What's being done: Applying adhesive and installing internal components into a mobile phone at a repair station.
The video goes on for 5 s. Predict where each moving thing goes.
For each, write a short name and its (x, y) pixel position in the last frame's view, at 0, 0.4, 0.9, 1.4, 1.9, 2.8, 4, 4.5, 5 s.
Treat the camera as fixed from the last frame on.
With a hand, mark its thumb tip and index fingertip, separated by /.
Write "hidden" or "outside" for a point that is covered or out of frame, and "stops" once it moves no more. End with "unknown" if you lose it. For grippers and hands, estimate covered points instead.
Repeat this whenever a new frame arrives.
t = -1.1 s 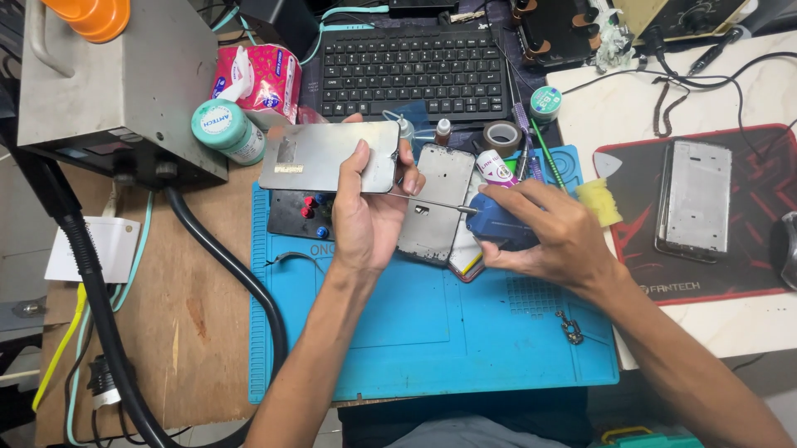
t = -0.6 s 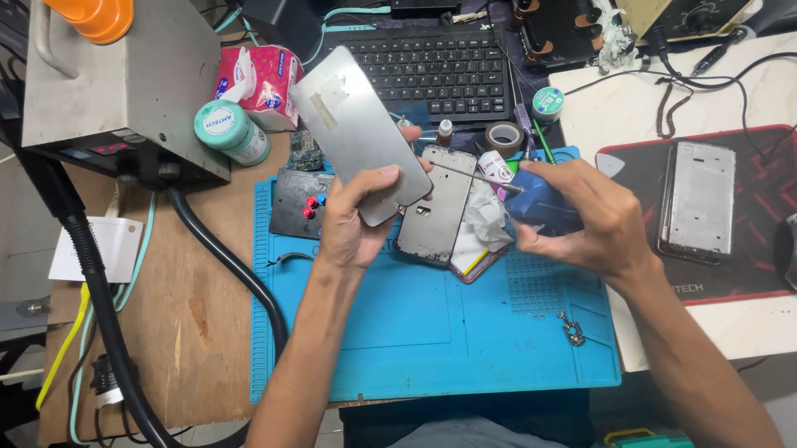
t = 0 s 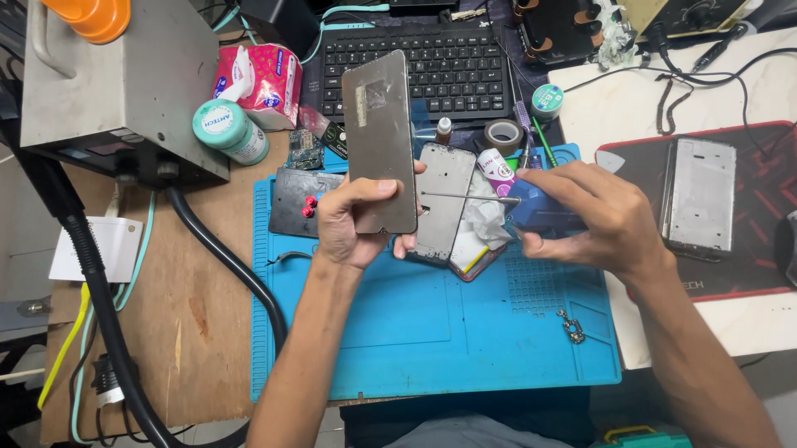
phone screen panel with silver metal back: (380, 142) (377, 141) (380, 142) (375, 141) (372, 139) (369, 139) (362, 145) (356, 143) (337, 142)
blue rotary tool with long metal rod: (543, 208) (536, 215) (539, 217) (537, 219) (537, 221) (534, 218) (530, 203) (524, 207) (507, 224)
left hand: (391, 188)/(424, 177) (386, 184)/(423, 170) (388, 188)/(419, 175) (385, 185)/(422, 172) (382, 181)/(419, 164) (381, 174)/(414, 155) (374, 148)/(405, 134) (368, 143)/(408, 162) (353, 130)/(402, 143)
right hand: (524, 222)/(525, 179) (518, 230)/(520, 190) (522, 232)/(522, 191) (522, 233)/(521, 193) (519, 235)/(519, 195) (517, 233)/(518, 192) (509, 219)/(517, 170) (497, 228)/(508, 175) (487, 245)/(491, 199)

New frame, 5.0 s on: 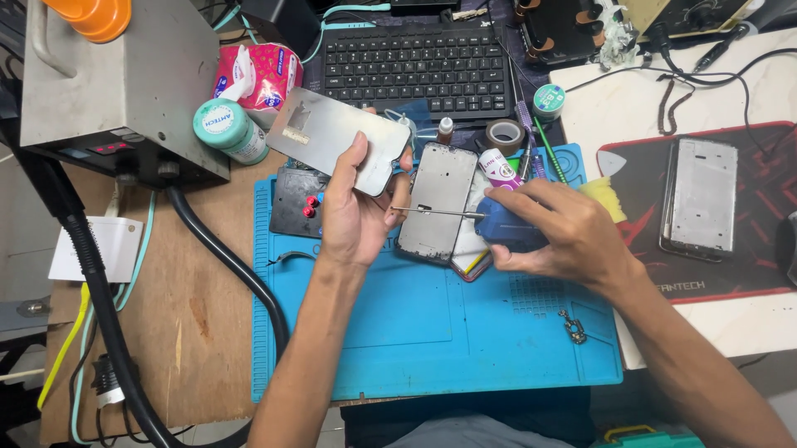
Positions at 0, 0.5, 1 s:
phone screen panel with silver metal back: (339, 141) (323, 146) (333, 146)
left hand: (355, 129)/(404, 142) (318, 135)/(375, 108) (326, 138)/(390, 111)
right hand: (488, 245)/(492, 198) (489, 230)/(497, 180) (485, 230)/(495, 180)

